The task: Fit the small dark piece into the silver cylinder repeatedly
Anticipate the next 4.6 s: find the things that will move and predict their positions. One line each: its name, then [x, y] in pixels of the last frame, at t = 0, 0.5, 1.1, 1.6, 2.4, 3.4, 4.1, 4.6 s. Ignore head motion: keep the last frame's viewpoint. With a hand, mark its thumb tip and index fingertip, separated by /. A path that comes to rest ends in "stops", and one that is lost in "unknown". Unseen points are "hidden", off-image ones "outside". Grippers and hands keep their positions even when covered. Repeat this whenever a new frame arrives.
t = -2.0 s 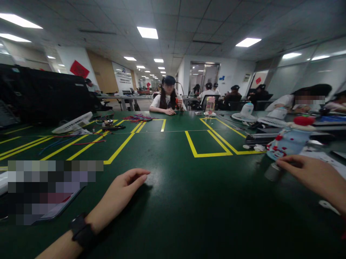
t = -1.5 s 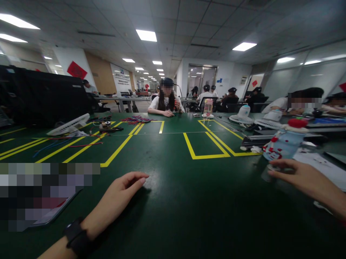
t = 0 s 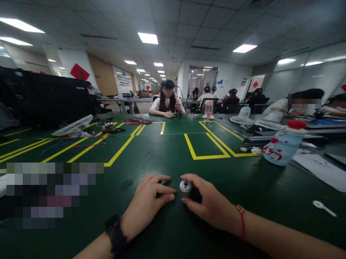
small silver cylinder: [185, 189] [269, 171] [268, 174] [268, 174] [267, 175] [182, 186] [219, 172] [262, 174]
left hand: [174, 195]/[178, 192] [147, 176]/[149, 175] [149, 180]/[151, 180] [150, 180]/[153, 181] [151, 180]/[153, 182] [182, 180]/[186, 182] [153, 180]/[157, 175] [146, 176]/[148, 172]
right hand: [188, 201]/[183, 179] [261, 170]/[268, 164] [183, 187]/[181, 187] [277, 162]/[279, 165] [271, 167]/[269, 162] [180, 197]/[178, 180] [218, 175]/[217, 161] [242, 175]/[247, 157]

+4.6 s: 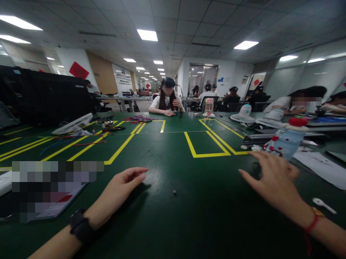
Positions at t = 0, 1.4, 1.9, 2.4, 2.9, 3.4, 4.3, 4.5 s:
small silver cylinder: [256, 170] [256, 170] [195, 184] [182, 185] [197, 179] [264, 172] stops
left hand: [146, 174]/[148, 170] [144, 174]/[146, 172] [150, 177]/[152, 176] [182, 174]/[186, 177] [167, 185]/[172, 176] [149, 179]/[152, 173] [151, 181]/[154, 177] [150, 181]/[154, 177]
right hand: [241, 172]/[247, 155] [274, 165]/[271, 157] [199, 182]/[191, 171] [183, 195]/[179, 178] [196, 187]/[194, 167] [255, 173]/[267, 158] [273, 164]/[275, 165] [269, 162]/[270, 163]

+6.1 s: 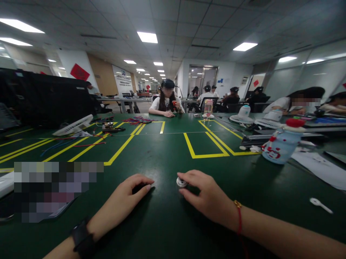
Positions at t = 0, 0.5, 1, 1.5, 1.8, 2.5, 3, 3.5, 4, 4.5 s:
small silver cylinder: [182, 186] [182, 185] [184, 185] [264, 172] stops
left hand: [151, 185]/[155, 183] [182, 171]/[184, 174] [173, 187]/[177, 182] [147, 185]/[150, 182] [148, 185]/[151, 184] [149, 187]/[152, 190] stops
right hand: [185, 190]/[178, 174] [182, 196]/[181, 178] [186, 195]/[182, 173] [258, 175]/[262, 164] [244, 173]/[249, 157] [234, 162]/[231, 161] [269, 161]/[269, 165] [265, 164]/[268, 166] stops

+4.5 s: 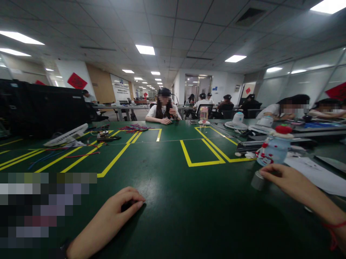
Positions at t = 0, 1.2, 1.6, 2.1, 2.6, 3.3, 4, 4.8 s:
small silver cylinder: [258, 181] [258, 180] [258, 180] [181, 196] [178, 198] [176, 200] [231, 179] [252, 178]
left hand: [142, 202]/[146, 204] [142, 202]/[146, 205] [143, 202]/[146, 204] [151, 198]/[153, 200] [179, 191]/[181, 197] [167, 204]/[169, 206] [143, 193]/[146, 195] [145, 194]/[148, 197]
right hand: [261, 172]/[261, 173] [258, 176]/[261, 173] [257, 178]/[259, 173] [184, 202]/[182, 191] [174, 212]/[175, 191] [178, 215]/[174, 189] [229, 182]/[230, 169] [245, 179]/[252, 167]

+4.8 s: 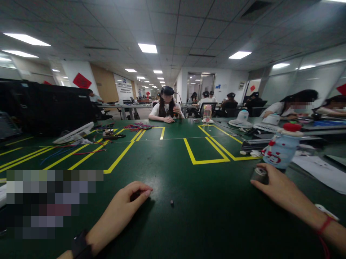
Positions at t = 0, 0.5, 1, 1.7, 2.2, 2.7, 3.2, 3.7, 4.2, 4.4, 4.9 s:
small silver cylinder: [259, 176] [258, 177] [258, 177] [258, 177] [207, 182] [183, 191] [182, 195] [193, 186] [257, 178] stops
small dark piece: [172, 203] hidden hidden hidden hidden hidden hidden [177, 197] stops
left hand: [151, 190]/[154, 193] [151, 191]/[153, 195] [151, 190]/[154, 193] [151, 190]/[154, 193] [153, 192]/[155, 195] [182, 185]/[186, 187] [183, 183]/[185, 186] [176, 198]/[180, 190] [150, 190]/[153, 185] [150, 191]/[153, 186] [152, 192]/[156, 190]
right hand: [252, 177]/[258, 166] [172, 206]/[171, 208] [269, 168]/[270, 173] [261, 166]/[259, 169] [210, 183]/[203, 169] [182, 203]/[183, 179] [182, 204]/[180, 183] [193, 194]/[190, 175] [244, 180]/[249, 160] [187, 200]/[183, 191] [257, 163]/[258, 163]

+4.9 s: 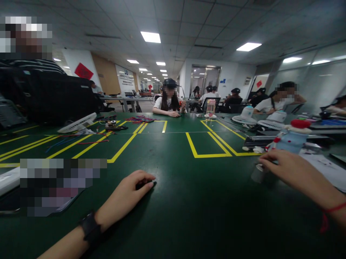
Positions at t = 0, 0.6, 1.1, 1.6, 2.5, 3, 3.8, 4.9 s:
small silver cylinder: [258, 173] [258, 173] [258, 173] [189, 183] [186, 185] [260, 168] [271, 174] [257, 171]
left hand: [154, 182]/[157, 180] [154, 182]/[157, 181] [154, 182]/[157, 181] [154, 183]/[157, 181] [176, 186]/[179, 188] [144, 180]/[147, 177] [147, 181]/[149, 182] [149, 182]/[151, 183]
right hand: [259, 158]/[260, 159] [262, 162]/[264, 165] [262, 167]/[259, 160] [192, 185]/[187, 173] [186, 195]/[183, 174] [255, 169]/[259, 160] [211, 170]/[209, 170] [261, 168]/[260, 162]

